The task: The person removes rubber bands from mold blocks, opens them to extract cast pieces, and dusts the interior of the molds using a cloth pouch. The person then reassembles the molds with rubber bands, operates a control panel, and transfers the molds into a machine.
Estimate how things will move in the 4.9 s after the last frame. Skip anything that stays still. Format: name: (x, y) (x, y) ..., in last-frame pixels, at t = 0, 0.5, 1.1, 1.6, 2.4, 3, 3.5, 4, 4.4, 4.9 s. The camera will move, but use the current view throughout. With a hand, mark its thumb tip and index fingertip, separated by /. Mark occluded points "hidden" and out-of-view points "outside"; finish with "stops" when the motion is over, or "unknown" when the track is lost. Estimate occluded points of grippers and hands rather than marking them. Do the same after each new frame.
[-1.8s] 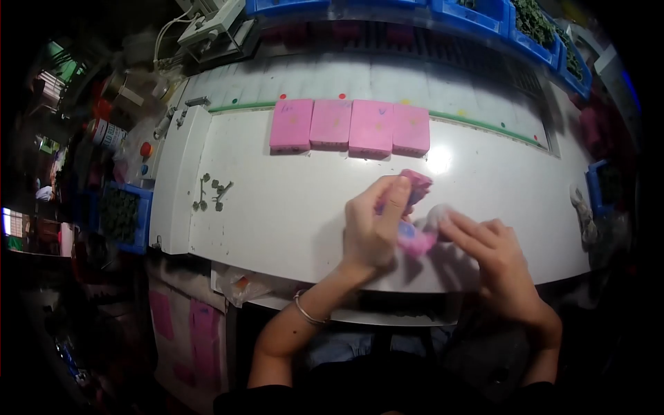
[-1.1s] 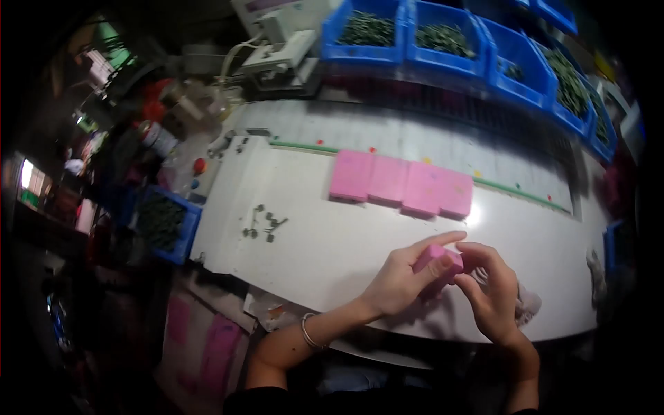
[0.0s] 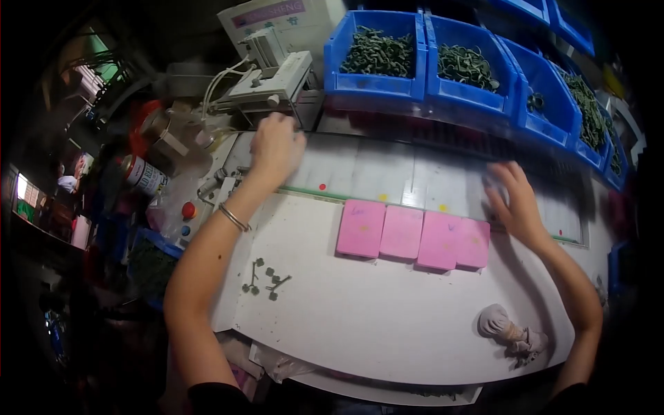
row of pink mold blocks: hidden hidden hidden (491, 150) outside (184, 382) (182, 374) (200, 375) stops
left hand: (297, 135)/(287, 132) (395, 129)/(380, 99) (449, 128)/(451, 106) (475, 152)/(472, 121) outside/(208, 400) (206, 391)/(178, 377) (181, 360)/(161, 351) (193, 352)/(172, 342) (190, 354)/(167, 336) (185, 352)/(167, 338)
right hand: (492, 193)/(493, 173) (489, 142)/(495, 130) (493, 130)/(499, 113) (497, 162)/(500, 130) (270, 413)/(221, 388) (210, 379)/(182, 363) (204, 388)/(183, 365) (235, 403)/(227, 377) (302, 414)/(299, 385) unknown

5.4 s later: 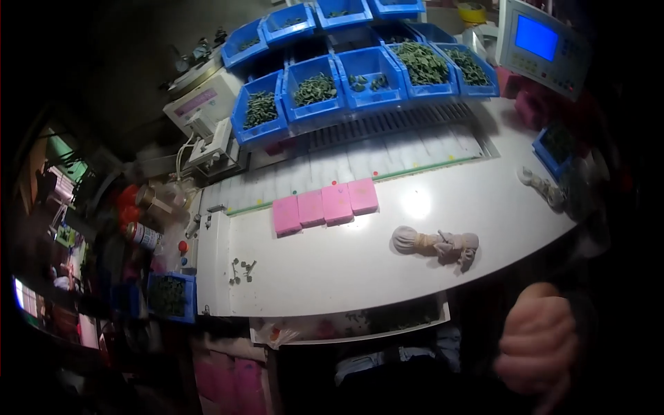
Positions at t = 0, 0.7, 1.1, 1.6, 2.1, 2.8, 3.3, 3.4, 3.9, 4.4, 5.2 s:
pink mold with yellow cavity: hidden hidden (332, 289) (360, 268) (364, 269) (368, 276) (374, 275) (374, 275) (374, 276) (379, 274) (365, 272)
black rubber band: hidden hidden hidden (364, 272) (366, 276) (385, 260) (389, 251) stops
black rubber band: hidden hidden hidden (362, 260) (368, 260) (372, 261) (375, 262) (376, 261) (374, 260) (377, 254) (380, 246)
left hand: (217, 389)/(200, 386) (215, 404)/(201, 402) (320, 291)/(321, 257) (377, 278)/(346, 237) (377, 283)/(355, 239) (374, 277)/(369, 253) (372, 287)/(363, 242) (372, 286)/(367, 243) (371, 289)/(364, 245) (375, 291)/(369, 244) (381, 289)/(358, 243)
right hand: (513, 377)/(495, 383) (403, 331)/(381, 330) (366, 307)/(348, 291) (379, 273)/(369, 255) (381, 272)/(378, 266) (387, 267)/(387, 264) (384, 261)/(380, 254) (383, 264)/(378, 257) (382, 264)/(379, 257) (382, 255)/(385, 251) (375, 269)/(383, 261)

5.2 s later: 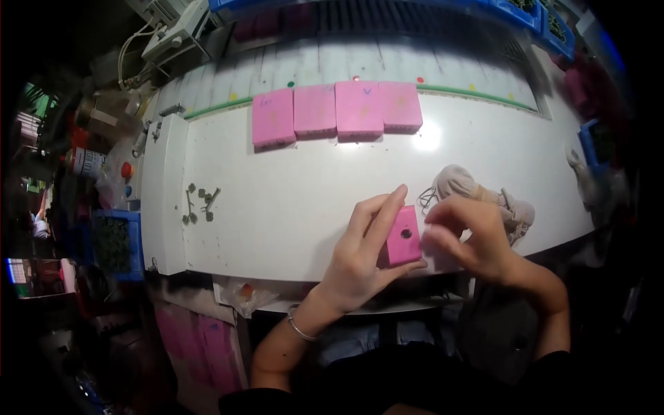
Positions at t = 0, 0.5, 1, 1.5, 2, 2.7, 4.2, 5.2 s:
pink mold with yellow cavity: (404, 236) (406, 238) (388, 232) (369, 235) (384, 216) (381, 202) stops
pink and yellow mold core: hidden hidden (393, 228) (379, 235) (414, 220) (456, 239) (372, 311) (393, 288)
green teapot-shaped cast piece: hidden hidden (400, 234) (390, 233) (420, 232) (451, 228) (489, 245) (432, 265)
left hand: (421, 265)/(404, 186) (393, 258)/(408, 189) (394, 255)/(383, 196) (383, 264)/(367, 201) (382, 240)/(383, 182) (431, 254)/(445, 222) (362, 265)/(382, 275) (436, 283)/(430, 240)
right hand: (423, 235)/(433, 221) (396, 266)/(402, 233) (423, 237)/(424, 208) (400, 253)/(385, 201) (425, 271)/(407, 170) (436, 256)/(433, 218) (533, 210)/(470, 230) (455, 271)/(456, 262)

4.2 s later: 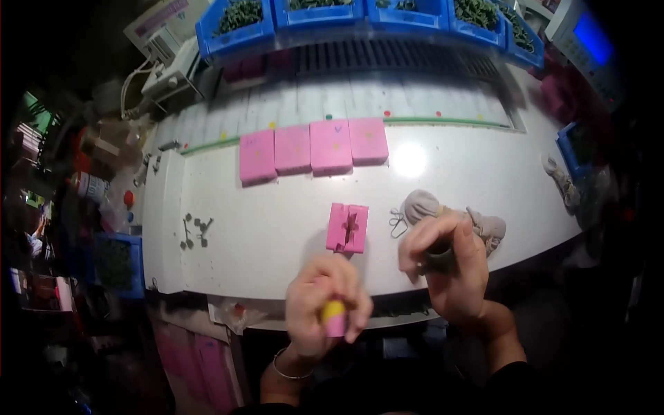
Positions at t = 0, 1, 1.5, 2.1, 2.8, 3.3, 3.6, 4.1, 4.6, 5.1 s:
pink and yellow mold core: (333, 316) (357, 302) (370, 299) (379, 301) (324, 271) (289, 251) (299, 261) (411, 271) (429, 202) hidden
green teapot-shaped cast piece: (440, 258) (395, 281) (412, 283) (425, 279) (429, 142) outside hidden hidden hidden hidden
left hand: (323, 278)/(341, 287) (393, 294)/(386, 258) (405, 292)/(399, 261) (417, 291)/(415, 261) (295, 234)/(313, 235) (273, 233)/(289, 228) (296, 255)/(291, 239) (395, 265)/(403, 251) (399, 275)/(406, 268) (359, 319)/(364, 319)
right hand: (472, 224)/(414, 246) (412, 284)/(410, 275) (428, 279)/(420, 272) (446, 276)/(431, 276) (448, 149)/(431, 124) outside (433, 210)/(426, 197) (406, 287)/(409, 243) (440, 201)/(434, 175) (419, 220)/(405, 199)

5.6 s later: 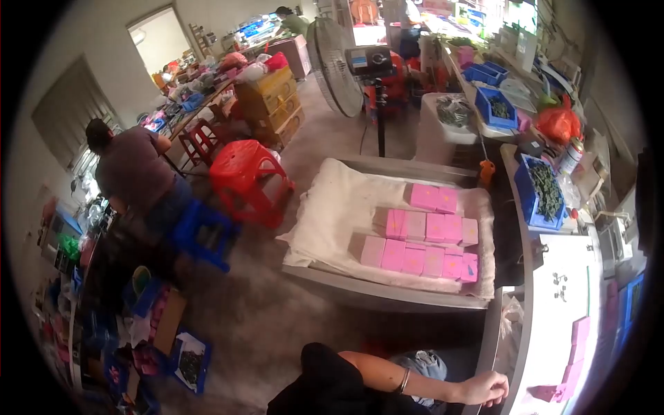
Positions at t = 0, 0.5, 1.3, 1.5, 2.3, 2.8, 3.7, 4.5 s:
left hand: (503, 390)/(501, 394) (535, 383)/(536, 384) (552, 399)/(555, 394) (553, 398)/(569, 382) (529, 411)/(566, 384) (536, 411)/(568, 386) (543, 407)/(565, 392) (544, 407)/(559, 398)
right hand: (538, 412)/(553, 402) outside (538, 414)/(555, 405) (555, 397)/(554, 394) outside/(555, 414) outside/(551, 400) outside outside

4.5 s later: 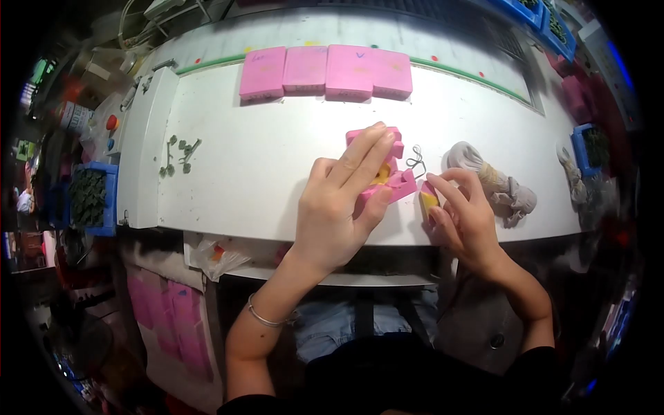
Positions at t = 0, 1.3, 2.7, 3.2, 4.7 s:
pink mold with yellow cavity: (381, 166) (382, 189) stops
pink and yellow mold core: (430, 200) hidden (404, 223) (389, 228) (415, 172)
left hand: (393, 189)/(389, 138) (390, 220)/(374, 163) (550, 406)/(499, 410) outside outside/(481, 405)
right hand: (437, 211)/(433, 178) (423, 250)/(411, 207) (411, 233)/(403, 195) (398, 240)/(399, 197) (418, 215)/(445, 136)

